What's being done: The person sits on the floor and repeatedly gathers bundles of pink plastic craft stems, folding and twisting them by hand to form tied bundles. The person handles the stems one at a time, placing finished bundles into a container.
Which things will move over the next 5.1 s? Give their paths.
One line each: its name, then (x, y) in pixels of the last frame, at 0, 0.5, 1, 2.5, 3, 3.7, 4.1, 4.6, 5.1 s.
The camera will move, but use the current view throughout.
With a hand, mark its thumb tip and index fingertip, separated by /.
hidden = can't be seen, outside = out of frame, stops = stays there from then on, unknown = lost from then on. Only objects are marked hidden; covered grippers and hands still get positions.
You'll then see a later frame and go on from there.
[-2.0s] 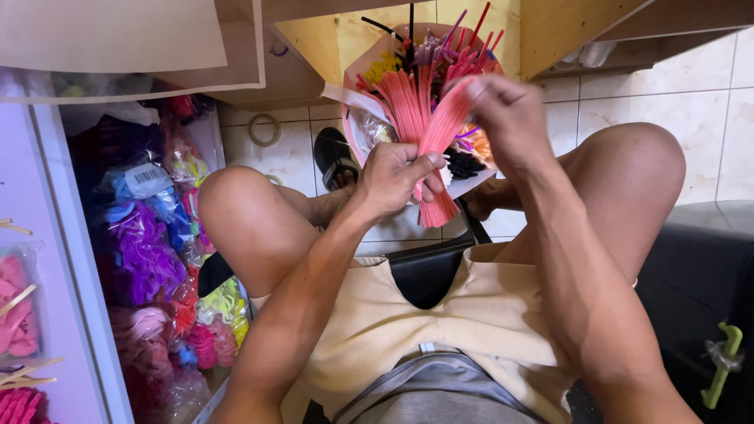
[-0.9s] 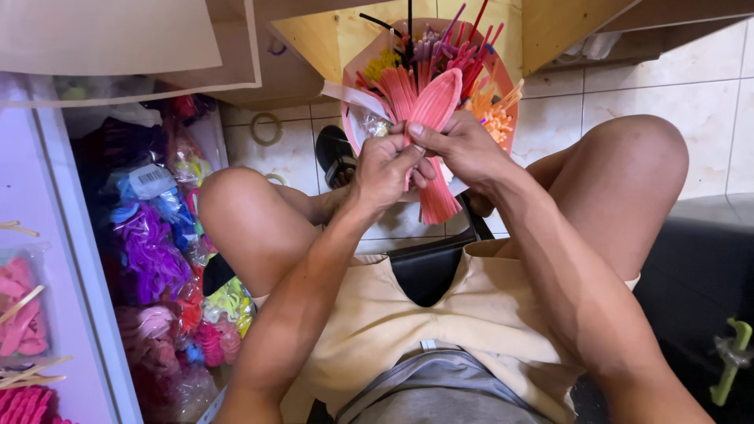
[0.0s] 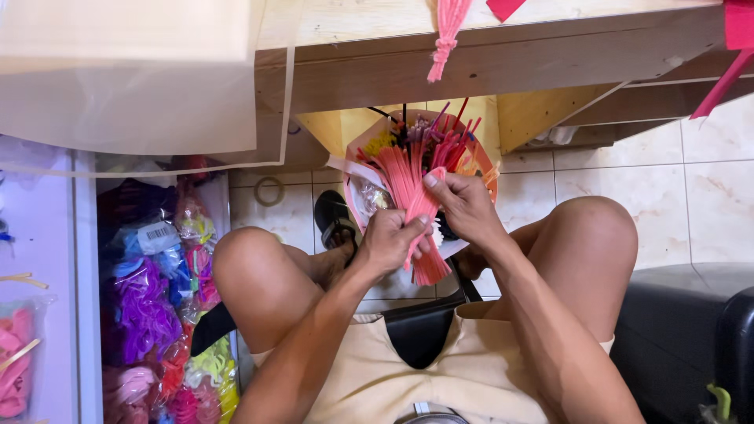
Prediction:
pink pipe-cleaner petal: (421, 210) (429, 214) (418, 226) (426, 233) (426, 229) (416, 219) (416, 222) (398, 204) (396, 205)
left hand: (429, 220)/(433, 234) (434, 225)/(433, 245) (427, 213)/(420, 199) (413, 194)/(416, 195) (414, 198)/(412, 206) (418, 202)/(401, 217) (418, 197)/(404, 219) (406, 194)/(393, 211) (413, 208)/(400, 224)
right hand: (424, 178)/(428, 204) (431, 178)/(438, 185) (418, 195)/(411, 179) (416, 214)/(417, 196) (419, 211)/(423, 200) (419, 216)/(424, 205) (418, 216)/(420, 208) (418, 221)/(416, 198) (419, 217)/(419, 209)

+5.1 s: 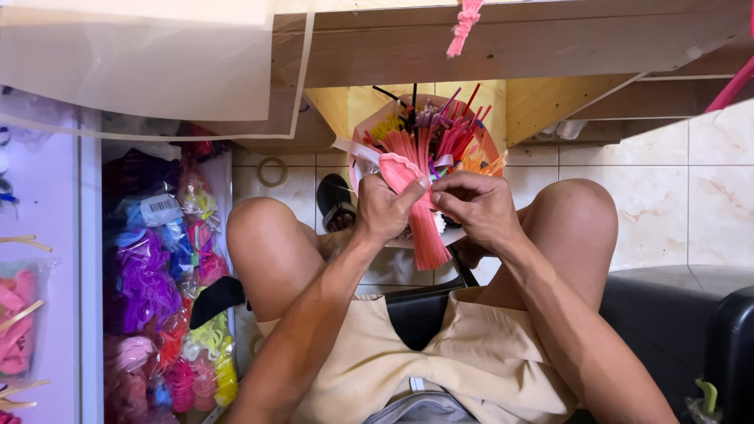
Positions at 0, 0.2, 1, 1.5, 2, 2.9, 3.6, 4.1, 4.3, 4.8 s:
pink pipe-cleaner petal: (406, 181) (408, 185) (439, 200) (437, 210) (428, 194) (423, 188) (416, 185) (402, 169) (402, 169) (422, 151)
left hand: (423, 186)/(410, 201) (423, 189)/(409, 205) (423, 173)/(427, 174) (425, 180)/(427, 184) (414, 170)/(419, 177) (417, 170)/(416, 173) (427, 179)/(416, 191) (432, 177)/(419, 190) (430, 181)/(416, 193) (428, 180)/(424, 177)
right hand: (429, 195)/(430, 187) (430, 203)/(429, 194) (433, 187)/(436, 168) (434, 194)/(436, 184) (435, 188)/(434, 172) (436, 192)/(436, 179) (431, 196)/(433, 188) (428, 194)/(431, 183) (427, 197)/(430, 186) (440, 175)/(438, 170)

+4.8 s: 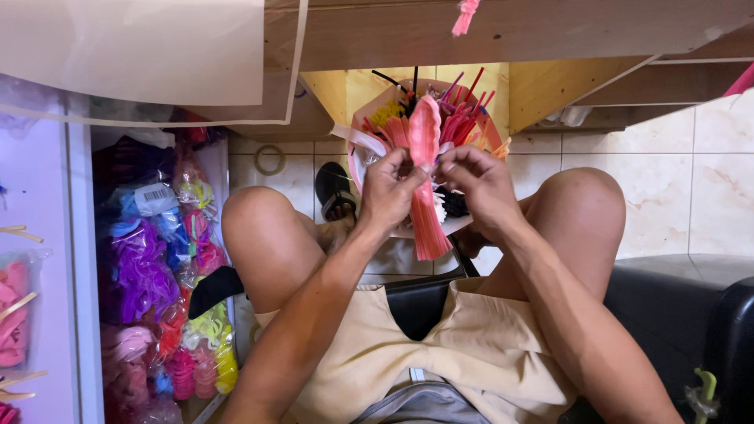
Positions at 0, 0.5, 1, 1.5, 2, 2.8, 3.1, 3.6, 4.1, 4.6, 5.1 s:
pink pipe-cleaner petal: (424, 139) (460, 153) (466, 165) (458, 177) (450, 196) (450, 202) (451, 207) (406, 154) (421, 181) (423, 181) (416, 175)
left hand: (430, 169)/(426, 165) (443, 190)/(439, 199) (443, 194)/(438, 205) (440, 204)/(438, 214) (456, 213)/(452, 224) (457, 219)/(439, 235) (459, 223)/(443, 238) (421, 155)/(435, 148) (429, 158)/(433, 184) (423, 148)/(436, 168) (423, 148)/(430, 168)
right hand: (443, 163)/(441, 159) (437, 157)/(441, 178) (422, 169)/(436, 177) (452, 154)/(460, 164) (444, 166)/(453, 184) (437, 181)/(444, 178) (440, 170)/(444, 177) (428, 165)/(421, 171) (410, 195)/(414, 218) (407, 205)/(414, 225) (409, 209)/(414, 226)

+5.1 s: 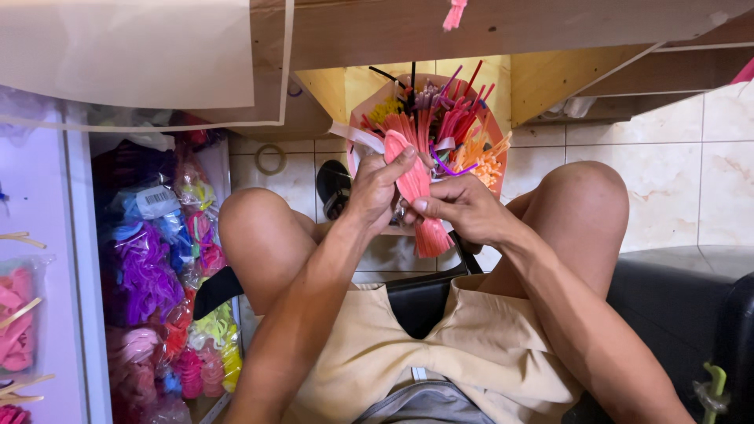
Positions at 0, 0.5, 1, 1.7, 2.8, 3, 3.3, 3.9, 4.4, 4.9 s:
pink pipe-cleaner petal: (410, 173) (422, 151) outside outside stops
bunch of straight pink pipe cleaners: hidden hidden hidden hidden (437, 198) (436, 198) (435, 192) (418, 180) (419, 185) (398, 184)
left hand: (418, 145)/(426, 165) (369, 123)/(405, 142) (406, 149)/(418, 152) (406, 151)/(411, 154) (415, 163)/(415, 164) (415, 164)/(416, 163) (415, 165)/(418, 165) (424, 160)/(424, 156) (415, 148)/(418, 142) (417, 158)/(424, 149)
right hand: (406, 207)/(411, 225) (436, 188)/(435, 195) outside (407, 185)/(417, 183) (429, 171)/(425, 172) (423, 163)/(423, 168) (424, 169)/(426, 168) (421, 194)/(422, 187) (415, 180)/(418, 175) (413, 175)/(411, 180)

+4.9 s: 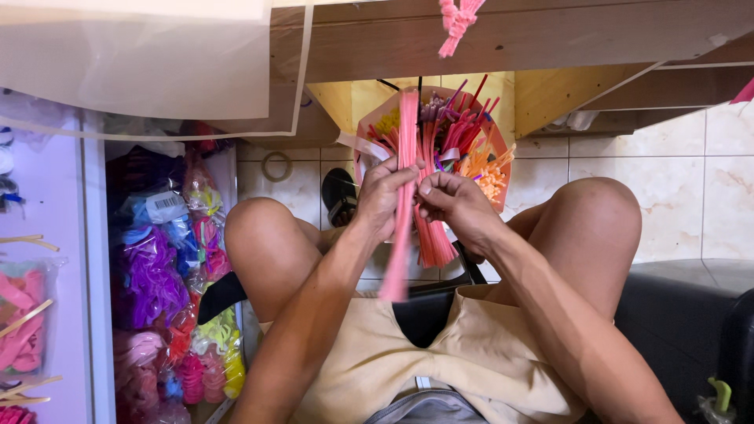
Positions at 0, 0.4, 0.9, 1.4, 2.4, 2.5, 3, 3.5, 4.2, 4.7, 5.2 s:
bunch of straight pink pipe cleaners: (404, 194) (412, 183) (397, 189) (372, 189) (390, 181) (390, 181) (378, 177) (355, 169) (362, 170) (364, 170) (401, 196)
single pink pipe cleaner: hidden hidden hidden (484, 194) (427, 201) (427, 201) (415, 173) (394, 161) (398, 162) (401, 159) (487, 156)
left hand: (424, 170)/(430, 161) (426, 165)/(431, 160) (412, 156)/(409, 168) (372, 150)/(374, 154) (420, 161)/(421, 157) (419, 162)/(418, 159) (398, 148)/(403, 145) (362, 135)/(371, 133) (378, 136)/(385, 136) (378, 139)/(384, 136) (395, 147)/(414, 157)
right hand: (419, 186)/(417, 191) (422, 184)/(420, 193) (415, 192)/(415, 186) (487, 197)/(468, 189) (440, 202)/(427, 186) (439, 200)/(426, 186) (435, 181)/(432, 204) (445, 176)/(434, 194) (439, 184)/(430, 191) (446, 179)/(440, 182) (518, 135)/(522, 143)

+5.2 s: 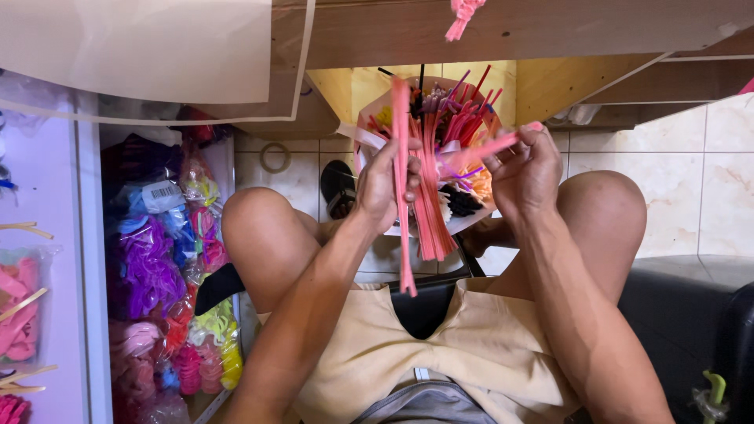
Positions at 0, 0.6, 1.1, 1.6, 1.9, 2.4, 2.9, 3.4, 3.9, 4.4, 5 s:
bunch of straight pink pipe cleaners: (402, 186) (409, 181) (375, 174) (398, 171) (402, 172) (381, 167) (383, 166) (384, 174) (407, 177) (402, 181) (401, 173)
single pink pipe cleaner: (490, 147) (458, 178) (477, 171) (479, 180) (469, 178) (458, 210) (463, 201) (472, 186) (474, 189) (468, 181) (443, 205)
single pink pipe cleaner: hidden hidden (443, 182) (432, 180) (427, 159) (406, 146) (408, 146) (410, 142) (433, 176) (420, 151) (418, 154)
left hand: (397, 136)/(416, 147) (422, 155)/(421, 153) (379, 139)/(388, 141) (425, 154)/(423, 156) (432, 162)/(430, 162) (402, 139)/(404, 138) (404, 138)/(405, 135) (400, 138)/(403, 141) (444, 186)/(440, 164) (428, 175)/(429, 152) (428, 168)/(431, 152)
right hand: (522, 126)/(526, 133) (410, 184)/(421, 171) (443, 182)/(431, 162) (442, 169)/(441, 158) (419, 176)/(431, 166) (445, 163)/(428, 179) (444, 166)/(440, 176) (450, 160)/(447, 153) (442, 186)/(440, 178) (473, 147)/(442, 150) (436, 174)/(437, 167)

